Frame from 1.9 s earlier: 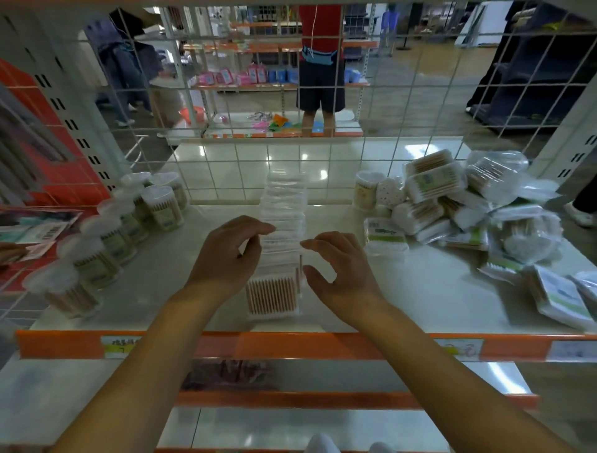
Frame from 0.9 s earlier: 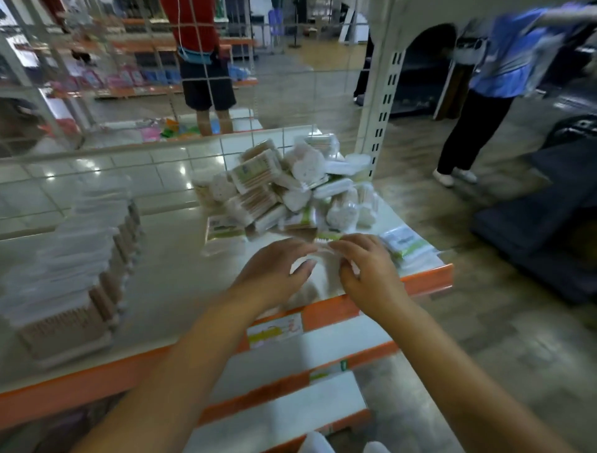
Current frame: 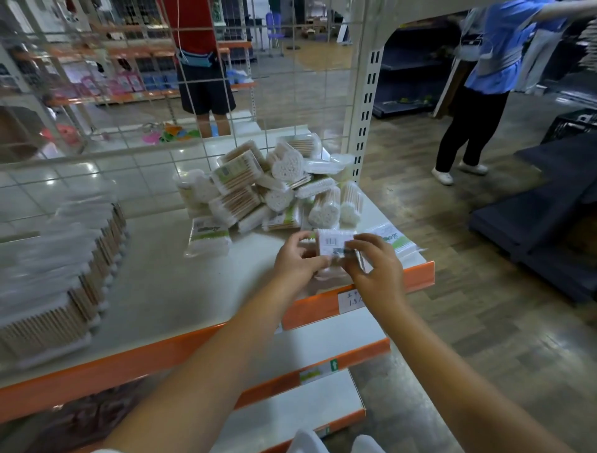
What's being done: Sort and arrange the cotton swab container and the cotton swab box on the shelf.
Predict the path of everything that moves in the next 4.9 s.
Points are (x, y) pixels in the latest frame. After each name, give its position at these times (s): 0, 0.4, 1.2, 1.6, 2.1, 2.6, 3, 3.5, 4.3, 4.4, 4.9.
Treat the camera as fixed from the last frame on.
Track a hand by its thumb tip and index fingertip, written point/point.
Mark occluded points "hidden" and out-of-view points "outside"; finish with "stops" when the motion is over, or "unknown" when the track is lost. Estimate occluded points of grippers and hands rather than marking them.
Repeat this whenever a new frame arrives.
flat cotton swab packet with green label: (335, 248) (304, 239) (251, 228) (233, 226) (185, 220) (138, 224) (125, 211) (138, 203) stops
left hand: (331, 257)/(316, 233) (296, 251)/(298, 232) (248, 234)/(240, 212) (236, 240)/(234, 220) (211, 231)/(191, 217) (132, 236)/(136, 214) (79, 206)/(80, 192) (88, 200)/(86, 186) (106, 199)/(100, 196) (113, 199)/(108, 185) (166, 192)/(166, 176)
right hand: (344, 258)/(345, 245) (327, 235)/(335, 213) (267, 239)/(281, 231) (254, 233)/(271, 231) (201, 219)/(205, 214) (142, 217)/(157, 192) (130, 196)/(140, 179) (152, 191)/(155, 190) (145, 190)/(146, 179) (143, 189)/(142, 175) (185, 178)/(187, 174)

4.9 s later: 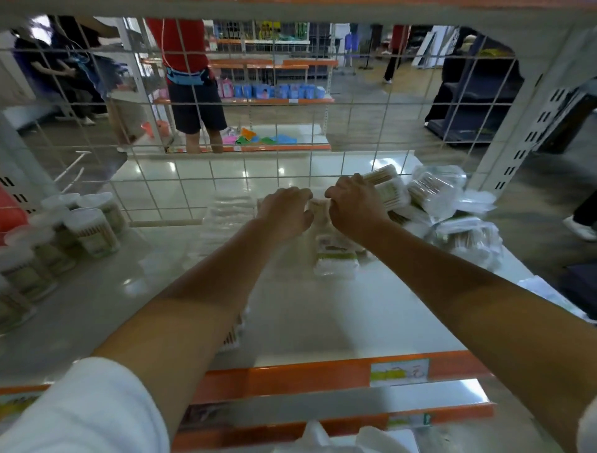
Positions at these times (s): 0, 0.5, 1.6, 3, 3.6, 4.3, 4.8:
clear cotton swab tub with pale label: (391, 193) (379, 194) (357, 226) (222, 205) (87, 243) (69, 258) (75, 256)
left hand: (311, 207)/(309, 191) (368, 209)/(366, 185) (349, 235)/(346, 208) (244, 221)/(228, 177) (94, 255)/(94, 215) (71, 258)/(77, 218) (57, 249)/(74, 232)
right hand: (333, 196)/(330, 191) (396, 219)/(386, 192) (368, 221)/(366, 200) (266, 234)/(244, 190) (152, 256)/(139, 221) (104, 265)/(102, 233) (105, 273)/(101, 243)

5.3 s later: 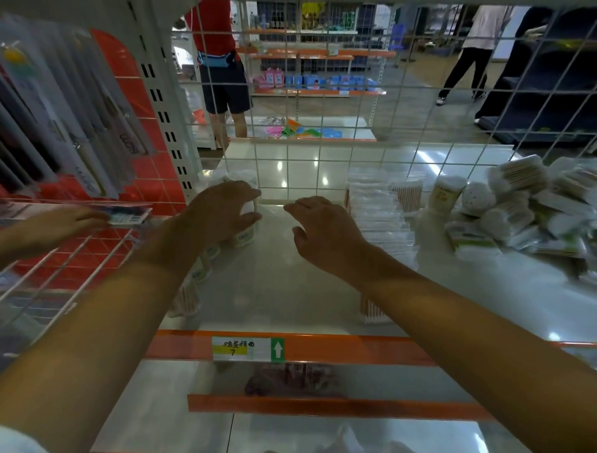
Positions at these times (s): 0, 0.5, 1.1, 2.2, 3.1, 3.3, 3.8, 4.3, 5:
flat cotton swab packet with green label: (473, 241) (473, 241) hidden (471, 236) (492, 205) (511, 187) (512, 214) (509, 192) (510, 182)
left hand: (261, 209)/(259, 182) (352, 217)/(349, 192) (451, 225)/(444, 208) (480, 240)/(463, 247) (485, 204)/(465, 191) (505, 189)/(475, 169) (508, 199)/(486, 158) (488, 193)/(460, 169) (501, 199)/(486, 193)
right hand: (295, 225)/(286, 204) (376, 210)/(371, 193) (481, 222)/(467, 205) (491, 242)/(488, 253) (513, 238)/(501, 231) (524, 232)/(512, 227) (562, 200)/(541, 212) (529, 205)/(528, 201) (518, 183)/(507, 184)

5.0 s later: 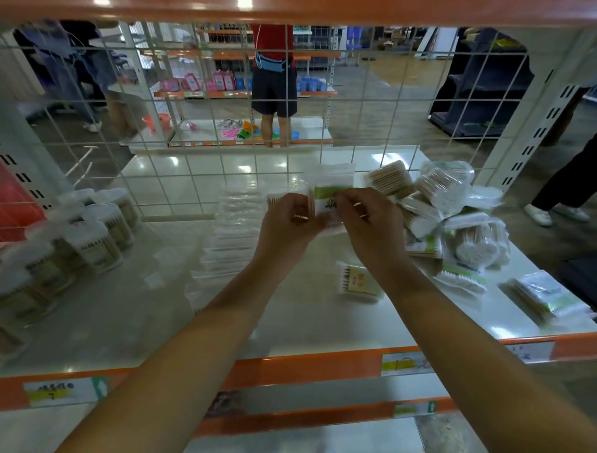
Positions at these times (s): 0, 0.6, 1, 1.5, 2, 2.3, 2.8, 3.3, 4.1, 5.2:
flat cotton swab packet with green label: (330, 196) (312, 215) (289, 206) (285, 210) stops
clear cotton swab tub with yellow label: (360, 281) (360, 281) (360, 281) (360, 281) (360, 281) (360, 281) (360, 281) (359, 280) (409, 246) (400, 264)
left hand: (330, 212)/(318, 206) (275, 212)/(277, 198) (250, 212)/(249, 202) (250, 217)/(248, 206) (249, 215)/(252, 203) (281, 211)/(283, 197) (333, 245)/(341, 234) (318, 265)/(330, 254) (425, 285)/(390, 230) (374, 271)/(397, 258)
right hand: (342, 196)/(335, 197) (325, 212)/(329, 195) (308, 198)/(303, 188) (300, 202)/(295, 198) (298, 196)/(294, 186) (316, 200)/(307, 188) (356, 268)/(346, 243) (368, 288)/(339, 256) (404, 266)/(428, 216) (398, 289)/(418, 228)

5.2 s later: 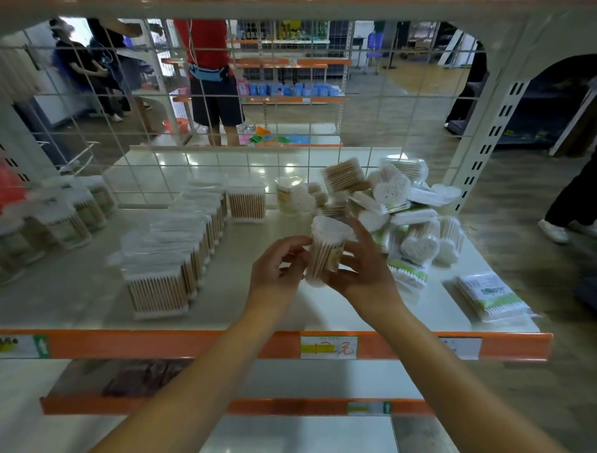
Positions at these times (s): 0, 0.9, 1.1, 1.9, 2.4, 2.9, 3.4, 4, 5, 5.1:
clear cotton swab tub with yellow label: (326, 250) (137, 181) (64, 195) (46, 243) (41, 236) (39, 235) (41, 237) stops
left hand: (301, 256)/(314, 241) (105, 197)/(118, 185) (25, 201)/(41, 191) outside outside outside (32, 226)/(50, 212) (164, 224)/(170, 207) (368, 281)/(376, 262) (385, 287)/(395, 268)
right hand: (322, 274)/(344, 215) (108, 214)/(128, 139) (35, 223)/(59, 160) (50, 264)/(45, 219) (38, 248)/(45, 211) (26, 254)/(40, 209) (52, 242)/(51, 198) (182, 229)/(189, 199) (387, 269)/(392, 251) (407, 275)/(408, 259)

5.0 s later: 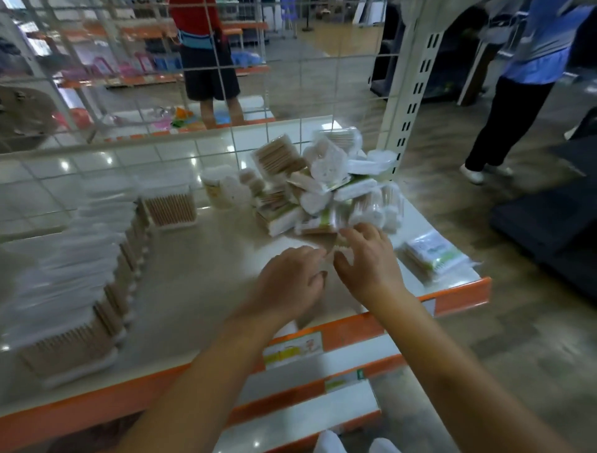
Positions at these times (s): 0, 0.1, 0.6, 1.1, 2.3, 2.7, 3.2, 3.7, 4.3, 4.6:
flat cotton swab packet with green label: (436, 254) (436, 254) (433, 251) (425, 241) (314, 256) (310, 241) (264, 240) (207, 241) (164, 222) (161, 210)
left hand: (322, 269)/(327, 246) (340, 271)/(346, 248) (370, 272)/(372, 264) (363, 270)/(371, 257) (322, 247)/(314, 200) (306, 257)/(291, 221) (264, 265)/(247, 246) (217, 283)/(205, 266) (95, 287)/(106, 255) (84, 306)/(98, 274)
right hand: (338, 251)/(340, 230) (358, 253)/(357, 235) (405, 248)/(427, 221) (400, 241)/(432, 202) (324, 262)/(332, 228) (324, 248)/(335, 212) (281, 246)/(277, 236) (183, 232)/(192, 246) (168, 202)/(163, 202) (165, 191)/(163, 192)

